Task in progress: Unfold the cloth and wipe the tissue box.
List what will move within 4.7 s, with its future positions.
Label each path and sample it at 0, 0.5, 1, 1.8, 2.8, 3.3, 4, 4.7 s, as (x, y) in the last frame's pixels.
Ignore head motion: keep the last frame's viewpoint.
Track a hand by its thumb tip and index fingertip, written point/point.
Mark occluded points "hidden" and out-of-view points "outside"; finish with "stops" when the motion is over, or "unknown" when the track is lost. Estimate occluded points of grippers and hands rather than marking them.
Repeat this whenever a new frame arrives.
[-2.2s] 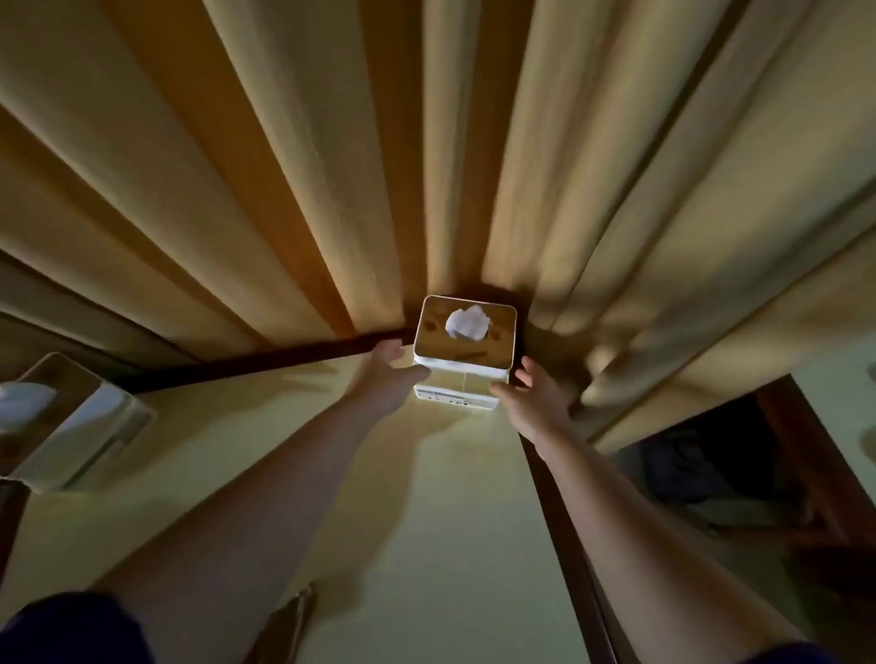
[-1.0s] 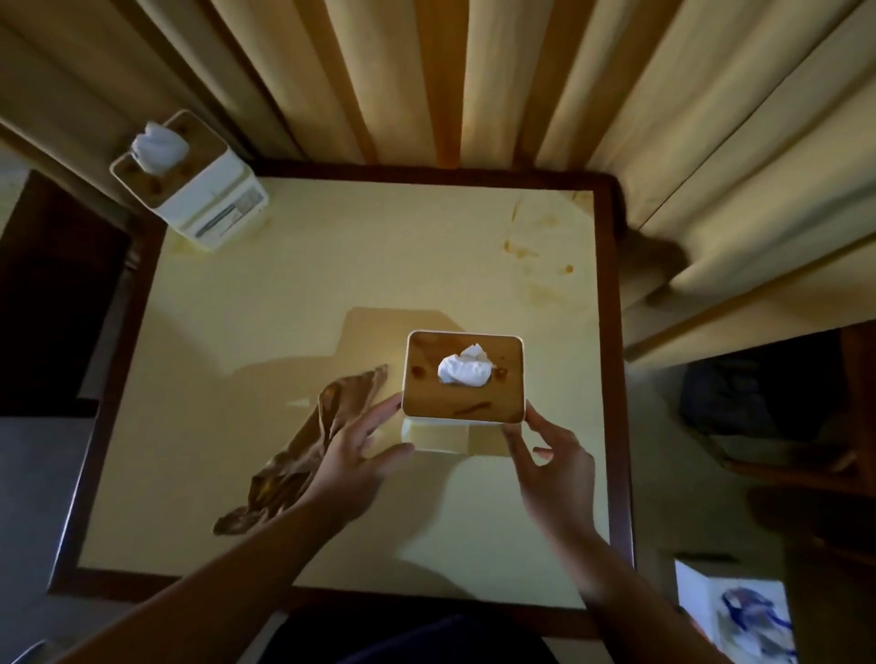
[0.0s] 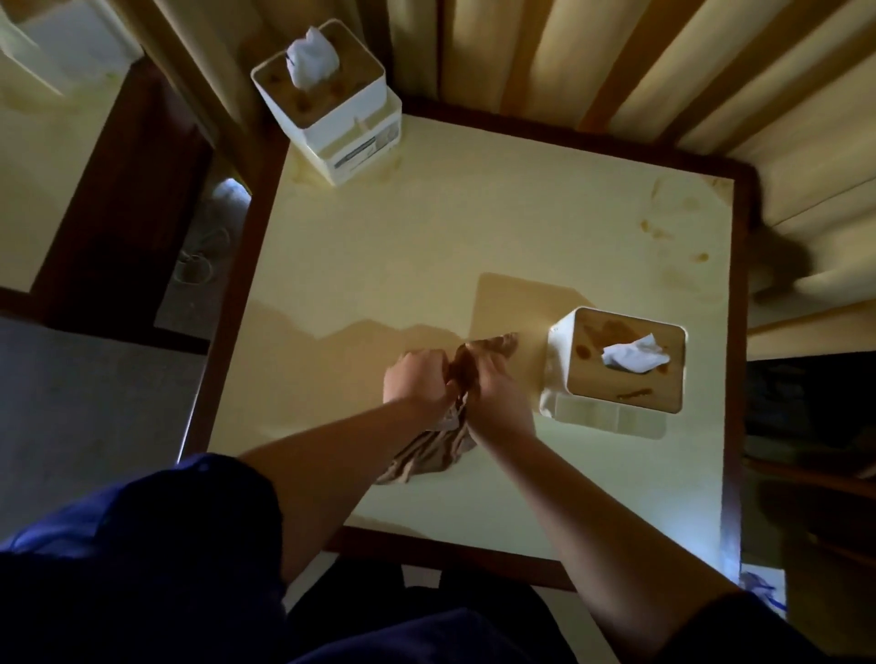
brown cloth: (443, 418) (380, 469) (347, 473) (332, 481) (392, 376) (371, 492) (386, 452) (390, 446)
left hand: (455, 381)/(443, 387) (382, 434)/(379, 432) (352, 443)/(361, 439) (284, 413)/(294, 411) (300, 392)/(308, 393) (280, 525)/(290, 519) (325, 397)/(327, 393) (330, 401)/(332, 393)
right hand: (472, 379)/(464, 347) (418, 471)/(406, 445) (397, 461)/(380, 446) (406, 469)/(431, 462) (495, 440)/(495, 431) (451, 581)/(458, 579) (461, 439)/(473, 438) (332, 458)/(331, 451)

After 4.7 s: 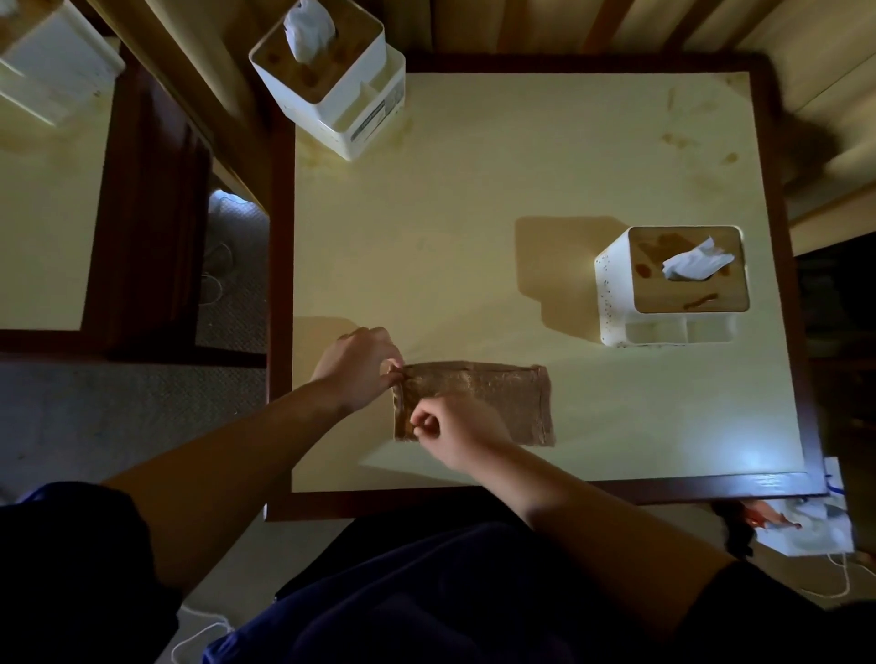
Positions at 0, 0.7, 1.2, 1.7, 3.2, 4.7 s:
brown cloth: (475, 401) (476, 404) (500, 406) (507, 407) (515, 411) (843, 478)
left hand: (401, 373)/(401, 366) (400, 377)/(397, 373) (486, 366)/(483, 372) (526, 377)/(516, 369) (494, 392)/(493, 359) (812, 462)/(800, 450)
right hand: (419, 425)/(415, 420) (417, 439)/(415, 430) (496, 421)/(494, 431) (535, 439)/(539, 431) (538, 383)/(534, 363) (874, 467)/outside

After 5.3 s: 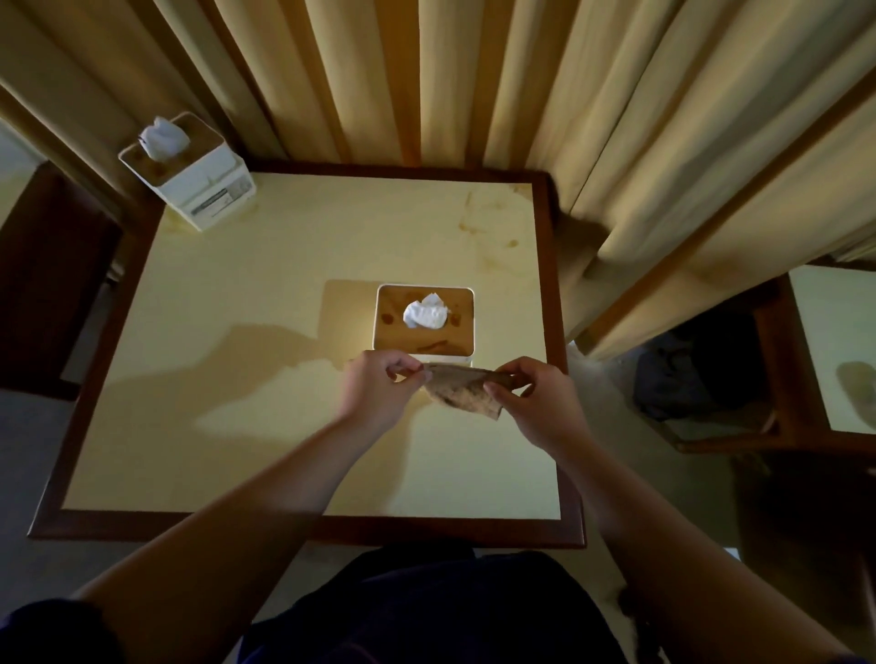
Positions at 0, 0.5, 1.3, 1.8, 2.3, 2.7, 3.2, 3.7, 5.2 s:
brown cloth: (465, 389) (463, 360) (452, 362) (448, 361) (454, 357) (453, 317) (454, 361) (456, 321) (454, 353)
left hand: (429, 372)/(424, 372) (440, 336)/(432, 341) (433, 309)/(428, 314) (422, 304)/(424, 282) stops
right hand: (489, 382)/(495, 378) (491, 340)/(500, 328) (456, 342)/(457, 337) (463, 334)/(462, 347) (472, 329)/(467, 342) (469, 290)/(460, 288) (467, 340)/(466, 354) (475, 297)/(461, 295) (469, 319)/(467, 342)

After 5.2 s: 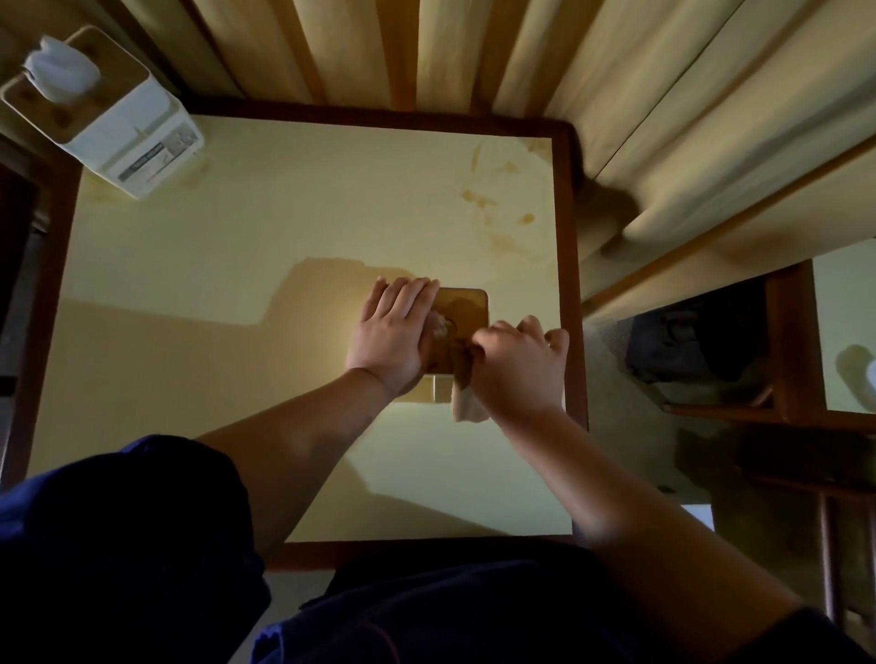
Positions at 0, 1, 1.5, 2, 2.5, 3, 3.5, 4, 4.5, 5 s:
white tissue box with wooden lid: (434, 341) (434, 341) (434, 341) (434, 341) (435, 380) (427, 392) stops
brown cloth: (468, 382) (473, 365) (473, 370) (473, 394) (510, 422) (484, 430) (477, 423) (461, 369) (474, 417) (452, 364)
left hand: (427, 314)/(430, 281) (428, 314)/(429, 281) (427, 316)/(430, 283) (444, 325)/(431, 285) (407, 404)/(466, 322) (462, 375)/(432, 293) (438, 362)/(406, 319) (425, 360)/(408, 329) stops
right hand: (488, 343)/(483, 365) (485, 344)/(482, 347) (485, 351)/(488, 360) (478, 371)/(484, 373) (532, 413)/(522, 402) (492, 419)/(489, 407) (488, 430)/(484, 420) (477, 352)/(456, 342) (481, 422)/(482, 418) (468, 335)/(447, 330)

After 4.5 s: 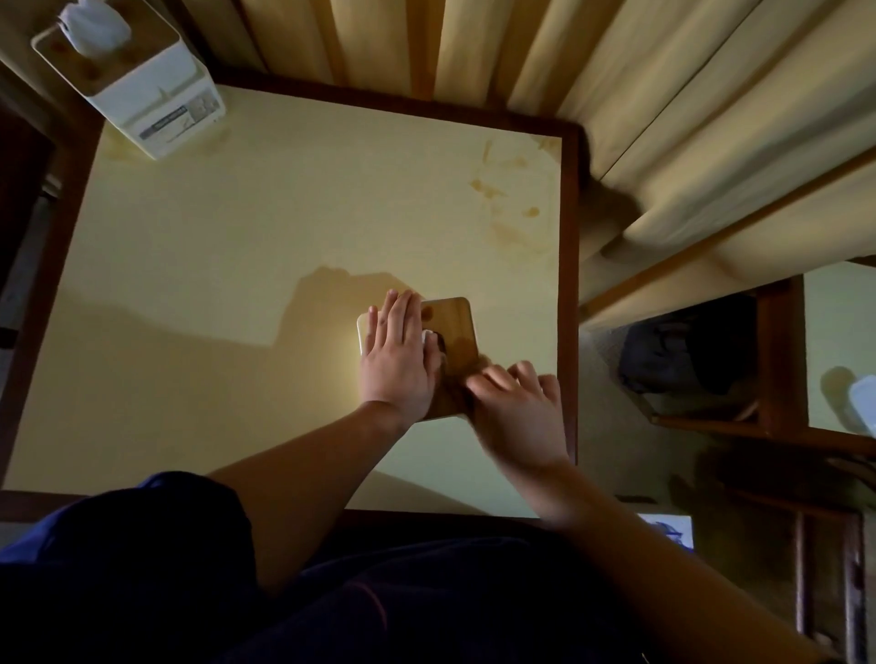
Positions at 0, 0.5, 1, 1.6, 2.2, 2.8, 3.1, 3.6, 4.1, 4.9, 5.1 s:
white tissue box with wooden lid: (420, 360) (420, 360) (420, 360) (420, 360) (420, 360) (420, 360) (420, 360) (420, 360) (420, 360) (438, 368) (438, 373)
brown cloth: (468, 390) (451, 339) (466, 387) (458, 340) (471, 403) (462, 369) (470, 406) (451, 336) (468, 406) (516, 431) (506, 444)
left hand: (426, 330)/(410, 298) (424, 332)/(409, 300) (425, 331)/(410, 298) (423, 333)/(408, 301) (424, 330)/(410, 298) (424, 330)/(410, 301) (423, 330)/(411, 299) (425, 332)/(411, 300) (440, 334)/(425, 299) (461, 433)/(442, 299) (436, 446)/(461, 309)
right hand: (475, 395)/(476, 392) (469, 311)/(448, 306) (483, 399)/(476, 393) (469, 307)/(454, 308) (472, 386)/(473, 392) (474, 365)/(463, 366) (475, 400)/(477, 413) (476, 344)/(461, 318) (472, 405)/(483, 381) (538, 433)/(535, 422) (517, 436)/(516, 423)

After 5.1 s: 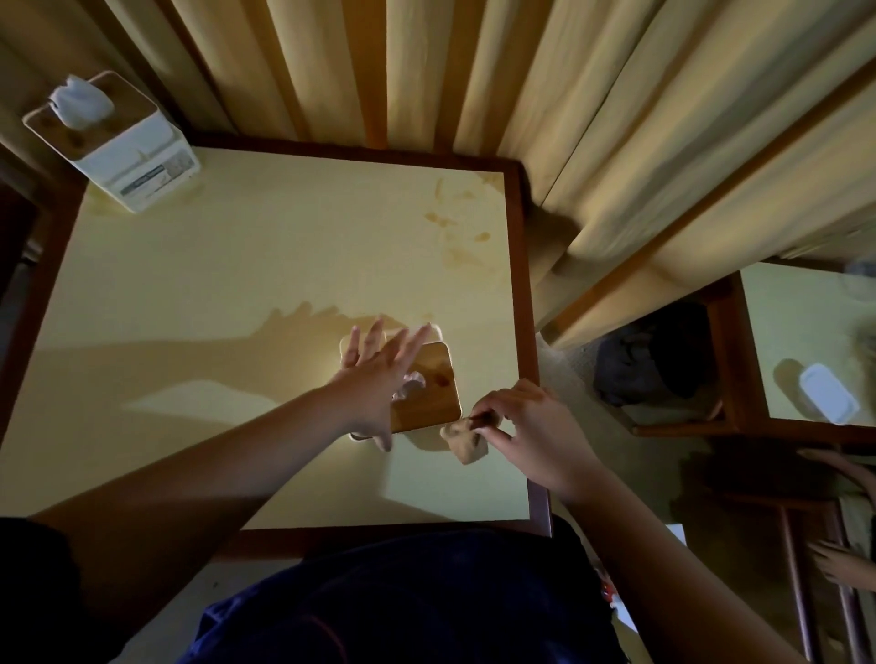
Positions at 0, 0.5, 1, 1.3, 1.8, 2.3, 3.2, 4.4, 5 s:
brown cloth: (467, 438) (444, 424) (438, 389) (436, 385) (444, 418) (441, 402) (439, 398) (443, 430) (432, 379)
left hand: (404, 449)/(417, 319) (414, 368)/(393, 338) (407, 366)/(392, 346) (405, 364)/(392, 345) (405, 366)/(392, 345) (404, 365)/(391, 348) (404, 365)/(393, 337) (404, 368)/(394, 341) (405, 367)/(394, 344)
right hand: (477, 430)/(474, 418) (451, 396)/(454, 395) (446, 371)/(439, 369) (456, 376)/(447, 374) (448, 402)/(447, 405) (455, 391)/(445, 392) (454, 392)/(445, 391) (457, 437)/(457, 443) (450, 362)/(433, 354)

